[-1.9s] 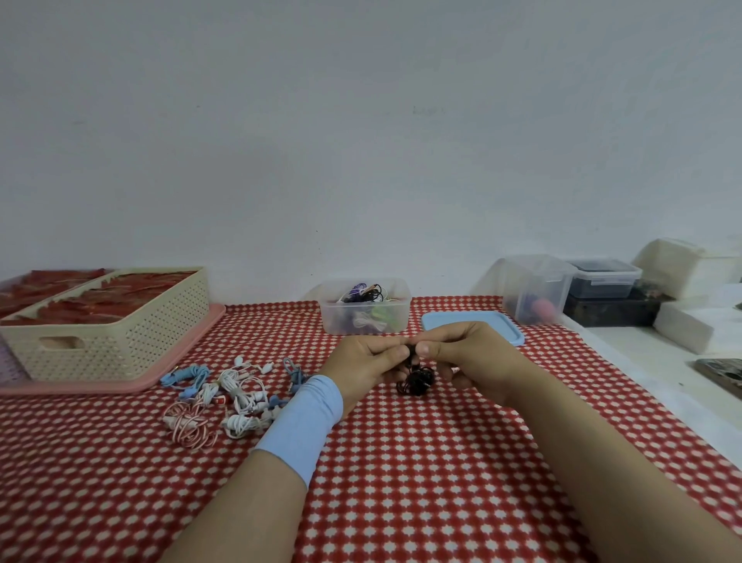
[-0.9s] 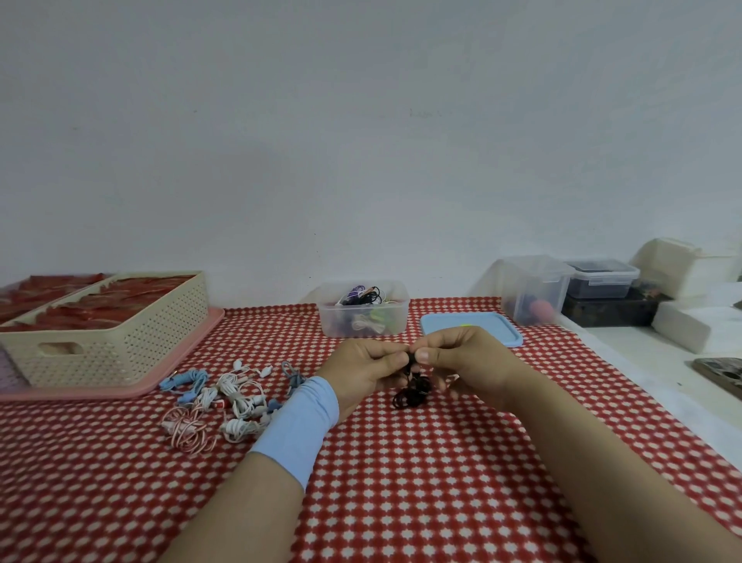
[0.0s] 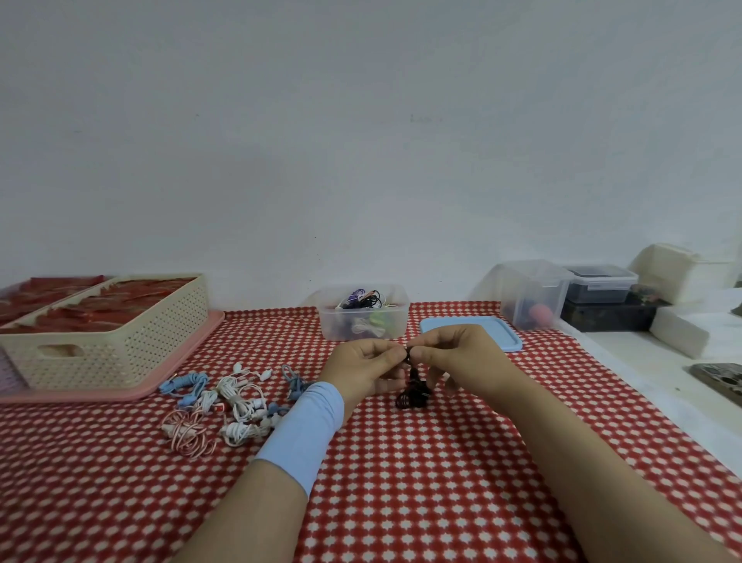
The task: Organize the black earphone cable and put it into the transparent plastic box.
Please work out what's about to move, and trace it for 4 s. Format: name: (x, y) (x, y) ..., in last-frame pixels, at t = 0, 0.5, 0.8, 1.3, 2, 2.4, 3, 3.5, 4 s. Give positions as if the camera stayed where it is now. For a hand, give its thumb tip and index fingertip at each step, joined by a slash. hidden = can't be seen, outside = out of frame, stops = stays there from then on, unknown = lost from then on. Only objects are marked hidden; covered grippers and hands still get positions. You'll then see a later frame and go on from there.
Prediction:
black earphones: (415, 391) (412, 396) (413, 396) (410, 385) (411, 388) (411, 390) (406, 393) (402, 392) (380, 282)
left hand: (404, 352)/(409, 350) (405, 361)/(405, 348) (400, 355)/(403, 344) (401, 342)/(408, 336) (402, 346)/(412, 339) (404, 349)/(413, 342) (388, 357)/(386, 344) (382, 367)/(383, 351) (351, 278)/(354, 268)
right hand: (413, 351)/(407, 350) (409, 349)/(404, 350) (415, 342)/(403, 349) (409, 342)/(400, 346) (411, 343)/(404, 346) (415, 344)/(411, 344) (434, 380)/(397, 368) (412, 399)/(389, 379) (393, 286)/(391, 272)

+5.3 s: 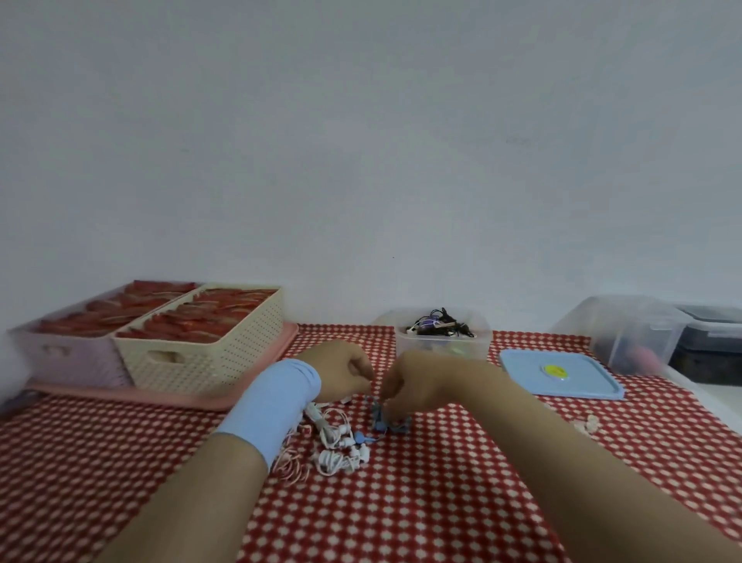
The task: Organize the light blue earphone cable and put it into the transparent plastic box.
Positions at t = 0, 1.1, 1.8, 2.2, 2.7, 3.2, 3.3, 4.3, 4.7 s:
light blue earphones: (386, 421) (473, 406) (489, 412) (499, 415) (515, 404) (508, 441) (510, 442) (500, 440) (507, 444)
small white ear tip: hidden hidden hidden hidden hidden (518, 387) (515, 384) (505, 383) (501, 383)
left hand: (371, 383)/(376, 378) (446, 386)/(429, 402) (518, 412)/(540, 413) (465, 405)/(483, 399) (490, 386)/(501, 376) (490, 380)/(505, 385) (494, 382)/(507, 384) (478, 379)/(491, 380) (487, 383)/(500, 385)
right hand: (380, 413)/(382, 407) (534, 376)/(520, 368) (582, 397)/(542, 394) (539, 413)/(526, 410) (525, 398)/(518, 393) (526, 383)/(512, 383) (522, 380)/(512, 378) (495, 427)/(490, 425) (503, 377)/(495, 381)

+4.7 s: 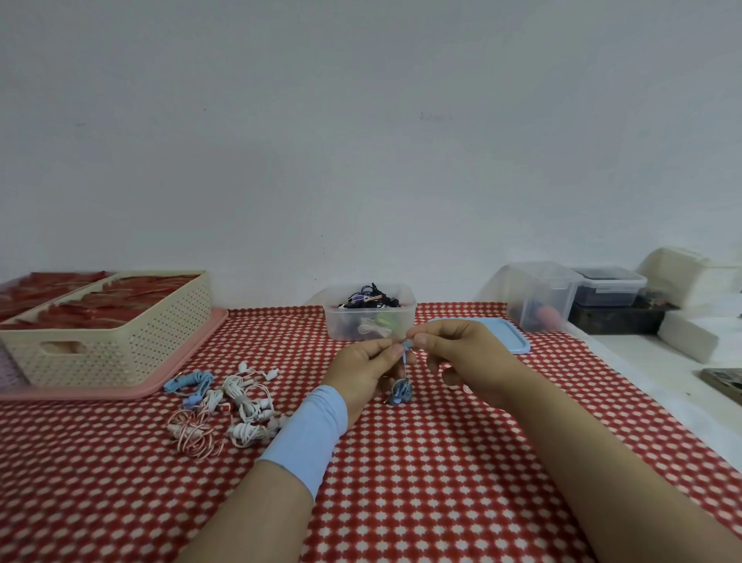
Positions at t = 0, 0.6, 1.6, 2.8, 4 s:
light blue earphones: (400, 389) (402, 394) (403, 395) (402, 396) (414, 405)
small white ear tip: (412, 342) (415, 350) hidden hidden (423, 357)
left hand: (402, 345)/(414, 346) (404, 354)/(418, 353) (403, 355)/(411, 355) (401, 351)/(411, 365) (412, 357)/(425, 359)
right hand: (414, 337)/(406, 341) (417, 350)/(405, 352) (410, 354)/(404, 348) (412, 352)/(406, 352) (423, 357)/(411, 357)

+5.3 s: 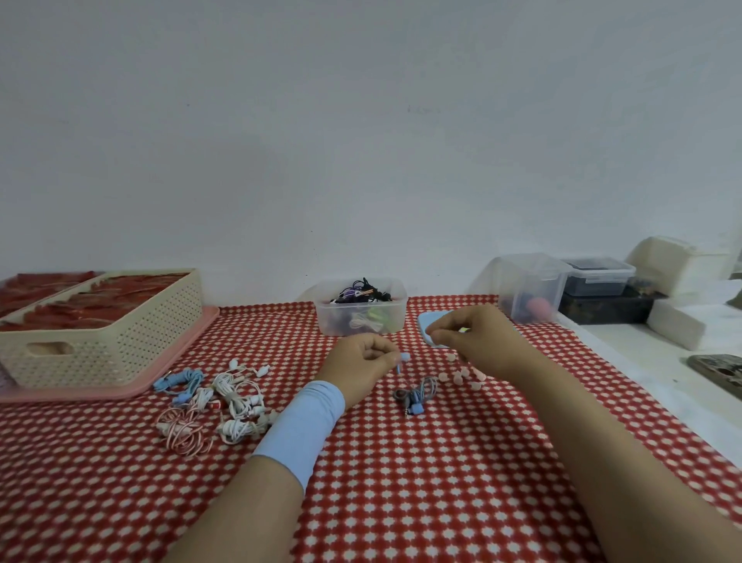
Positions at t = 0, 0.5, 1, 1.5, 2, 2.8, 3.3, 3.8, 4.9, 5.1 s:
light blue earphones: (415, 394) (420, 371) (420, 372) (388, 352) (394, 357) (407, 369) (401, 385) stops
left hand: (405, 353)/(401, 353) (375, 338)/(385, 331) (413, 376)/(424, 360) (368, 350)/(365, 373) (391, 334)/(388, 338) (398, 338)/(402, 328) (402, 341)/(406, 331) (407, 344)/(409, 338) (396, 336)/(400, 333) (398, 339)/(402, 337)
right hand: (431, 331)/(426, 333) (453, 375)/(445, 374) (440, 347)/(438, 353) (432, 352)/(420, 350) (422, 348)/(414, 346) (413, 335)/(402, 335) (415, 337)/(404, 337) (453, 339)/(443, 331) (505, 360)/(472, 355) (488, 362)/(459, 366)

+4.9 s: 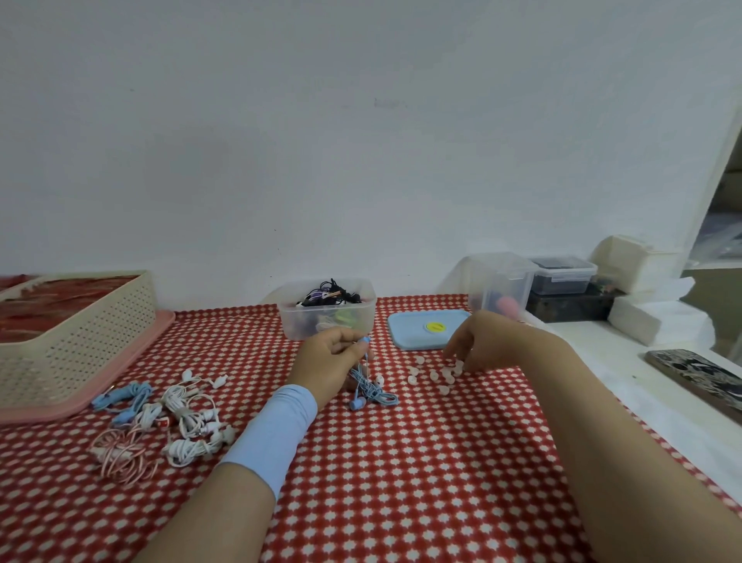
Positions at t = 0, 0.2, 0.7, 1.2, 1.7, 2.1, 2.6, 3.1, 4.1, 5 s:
left hand: (363, 340)/(367, 337) (365, 343)/(370, 341) (366, 345)/(370, 343) (368, 349)/(372, 342) (369, 352)/(374, 347) (372, 353)/(377, 346) (375, 358)/(377, 349) (374, 354)/(379, 345) (377, 373)/(384, 367) (372, 358)/(375, 356)
right hand: (474, 361)/(441, 357) (457, 364)/(428, 369) (416, 349)/(408, 343) (390, 339)/(387, 335) (394, 343)/(383, 331) (397, 337)/(385, 337) (386, 352)/(375, 350) (380, 348)/(367, 352) (381, 365)/(371, 368) (379, 356)/(369, 353)

